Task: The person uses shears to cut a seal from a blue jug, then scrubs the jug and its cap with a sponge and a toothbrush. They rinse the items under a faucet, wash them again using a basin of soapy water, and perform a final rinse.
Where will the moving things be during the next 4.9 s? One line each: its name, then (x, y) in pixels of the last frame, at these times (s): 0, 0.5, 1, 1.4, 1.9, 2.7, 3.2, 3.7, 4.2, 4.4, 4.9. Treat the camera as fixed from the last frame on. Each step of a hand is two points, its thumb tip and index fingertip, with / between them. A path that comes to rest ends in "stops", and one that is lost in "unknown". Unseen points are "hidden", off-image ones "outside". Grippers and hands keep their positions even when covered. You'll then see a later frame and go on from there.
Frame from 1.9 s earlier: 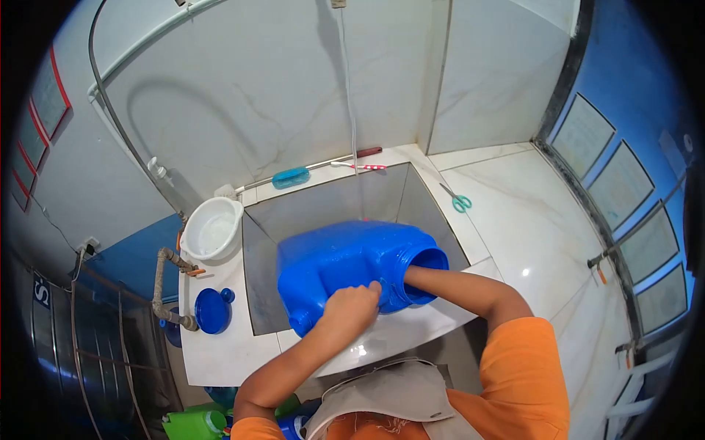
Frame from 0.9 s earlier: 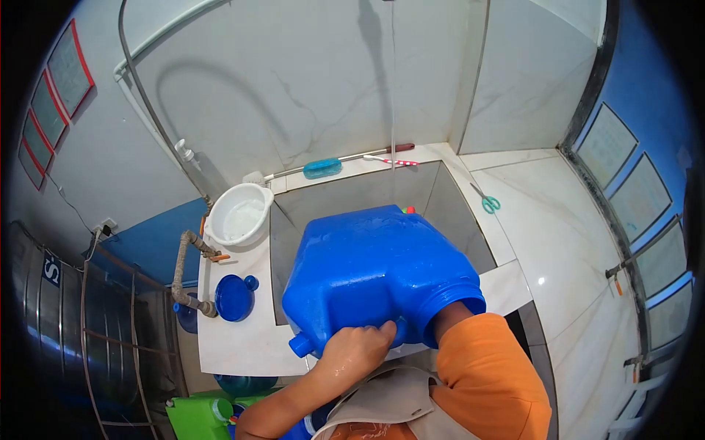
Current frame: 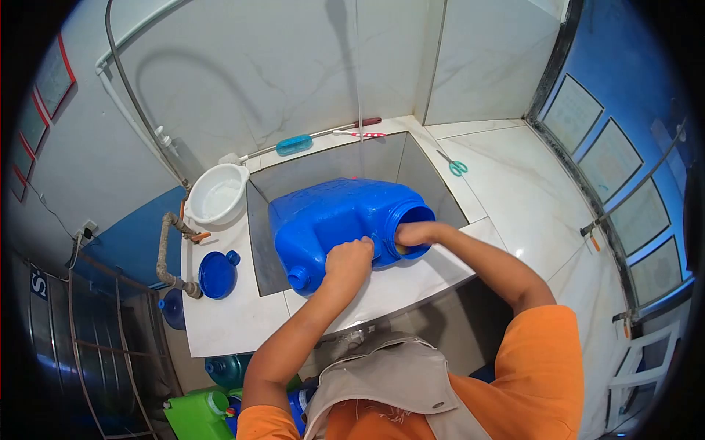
large blue plastic jug: (346, 228) (341, 213) (361, 183) (349, 184) (372, 179) (357, 187) (347, 193) (366, 178) (355, 187) (330, 169) (298, 151)
yellow sponge: (402, 244) (437, 205) (458, 245) stops
left hand: (364, 252)/(361, 248) (346, 222)/(337, 210) (357, 169)/(343, 170) (333, 169)/(322, 179) (367, 150)/(351, 144) (351, 172)/(332, 180) (315, 179)/(310, 197) (362, 143)/(351, 162) (309, 191)/(313, 195) (272, 223)/(284, 225) (219, 231)/(242, 227)
right hand: (403, 242)/(398, 243) (448, 215)/(445, 206) (374, 126)/(376, 134) (354, 119)/(352, 125) (351, 116)/(348, 123) (354, 109)/(353, 114) (353, 122)/(351, 128) (355, 118)/(354, 123) (349, 163)/(350, 139) (330, 116)/(332, 93) (334, 64)/(353, 63)

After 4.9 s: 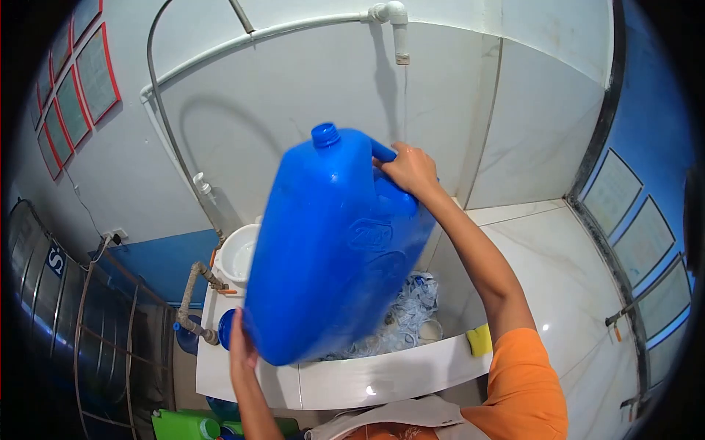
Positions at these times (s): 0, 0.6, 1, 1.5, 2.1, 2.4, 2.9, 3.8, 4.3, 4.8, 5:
large blue plastic jug: (331, 247) (341, 233) (319, 224) (324, 236) (337, 261) (365, 250) (414, 215) (389, 280) (401, 275) (361, 287) (323, 293)
pink and white toothbrush: (392, 202) (392, 202) (392, 202) (392, 202) (392, 202) (392, 202) (392, 202) (392, 202) (392, 202) (392, 202) (412, 199)
left hand: (244, 306)/(267, 303) (247, 301)/(261, 297) (223, 297)/(240, 290) (230, 301)/(243, 297) (233, 305)/(244, 296) (282, 218)/(270, 190) (492, 157)/(463, 126) (381, 262)/(370, 253) (403, 248)/(394, 233) (309, 299)/(302, 294) (247, 305)/(233, 296)
right hand: (378, 157)/(398, 155) (386, 149)/(401, 150) (380, 146)/(398, 149) (380, 156)/(397, 160) (385, 200)/(396, 192) (413, 242)/(410, 239) (415, 245)/(406, 242) (390, 219)/(391, 224) (394, 201)/(392, 208) (401, 210)/(401, 210) (407, 215)/(406, 211)

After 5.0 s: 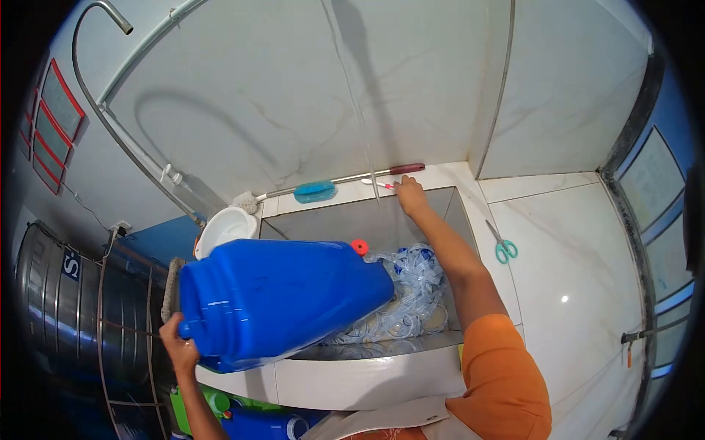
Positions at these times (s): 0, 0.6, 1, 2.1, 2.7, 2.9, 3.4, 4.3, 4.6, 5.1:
large blue plastic jug: (281, 300) (260, 301) (254, 299) hidden hidden hidden hidden (301, 296) (347, 291) (365, 275)
pink and white toothbrush: (386, 185) (371, 260) (358, 265) (349, 257) (360, 266) (352, 282) (357, 268) (497, 213) stops
left hand: (198, 321)/(184, 312) (161, 314)/(151, 303) (159, 313)/(151, 302) unknown
right hand: (400, 189)/(400, 182) (395, 273)/(381, 260) (382, 276)/(368, 262) (370, 258)/(362, 247) (384, 266)/(378, 258) (381, 272)/(373, 262) (382, 267)/(376, 257) (472, 202)/(476, 191) (372, 187)/(374, 196) (359, 184)/(355, 193)

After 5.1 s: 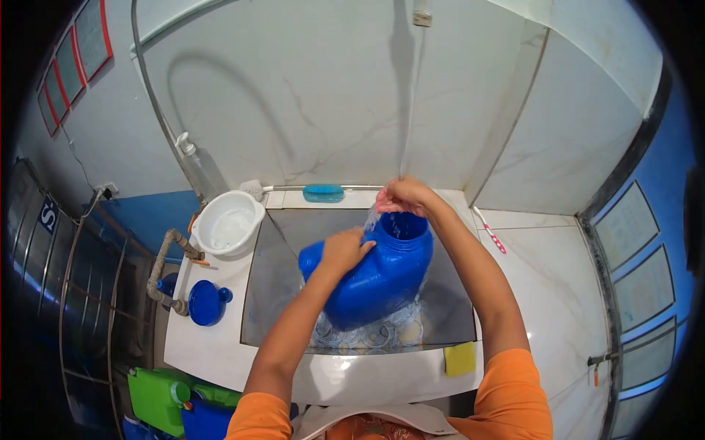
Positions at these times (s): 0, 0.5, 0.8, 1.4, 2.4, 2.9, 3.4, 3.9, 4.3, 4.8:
large blue plastic jug: (372, 273) (385, 269) (367, 272) (382, 269) (324, 250) (279, 221) (289, 216) (307, 227) (295, 206) (297, 222)
left hand: (375, 244)/(358, 235) (404, 233)/(389, 218) (379, 241)/(358, 251) (393, 228)/(385, 223) (266, 277)/(280, 280) (186, 282)/(212, 274) (187, 283)/(209, 273) (188, 278)/(208, 272) (173, 269)/(194, 262) (180, 276)/(196, 270)
right hand: (385, 189)/(380, 196) (387, 187)/(382, 191) (389, 189)/(386, 193) (388, 185)/(381, 190) (358, 162)/(375, 130) (378, 126)/(401, 128) (379, 117)/(399, 123) (387, 142)/(403, 150) (388, 129)/(408, 138) (369, 139)/(390, 142)

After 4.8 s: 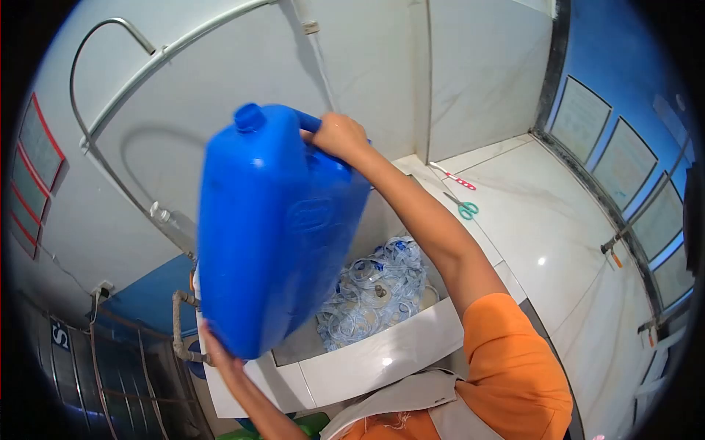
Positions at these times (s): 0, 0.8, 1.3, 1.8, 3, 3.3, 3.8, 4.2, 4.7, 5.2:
large blue plastic jug: (278, 229) (355, 207) (365, 202) (373, 197) (379, 198) (379, 199) (378, 201) (359, 176) (341, 200) (356, 247)
small blue screw cap: (246, 331) (246, 331) (246, 331) (246, 331) (246, 331) (246, 331) (246, 331) (246, 331) (246, 331) (273, 318)
orange valve lever: (213, 311) (213, 311) (205, 306) (198, 301) (189, 306) (191, 301) (206, 312) (213, 311) stops
left hand: (199, 320)/(211, 311) (189, 277)/(187, 268) (194, 299)/(189, 296) (182, 299)/(184, 296) (187, 299)/(181, 299) (189, 300)/(183, 299) (216, 310)/(208, 305) (192, 293)/(201, 275) (248, 290)/(258, 275) (249, 330)/(249, 324)
right hand: (307, 138)/(326, 134) (367, 254)/(372, 247) (370, 253)/(376, 246) (373, 252)/(379, 244) (373, 250)/(381, 240) (374, 251)/(382, 240) (372, 252)/(381, 240) (367, 252)/(367, 233) (365, 250)/(345, 249) (427, 194)/(426, 185)

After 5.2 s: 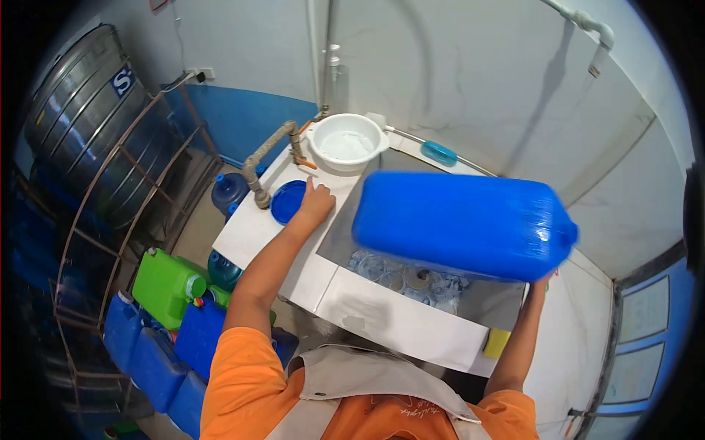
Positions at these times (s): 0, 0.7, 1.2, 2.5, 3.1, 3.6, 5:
large blue plastic jug: (463, 225) (472, 267) (470, 270) (469, 278) (464, 276) (462, 275) (494, 288)
white plastic basin: (347, 141) (347, 141) (347, 141) (347, 141) (347, 141) (348, 140) (483, 205)
small blue screw cap: (360, 216) (421, 237) (402, 251) (392, 257) (402, 265) (409, 272) (409, 272)
left hand: (325, 204)/(329, 200) (443, 246)/(431, 231) (434, 255)/(418, 246) (427, 265)/(415, 249) (424, 253)/(415, 249) (360, 167)/(362, 148) (480, 235)/(482, 234)
right hand: (543, 243)/(546, 236) (486, 263)/(505, 249) (479, 265)/(495, 254) (474, 290)/(494, 270) (474, 288)/(492, 269) (481, 292)/(493, 274) (518, 176)/(513, 180)

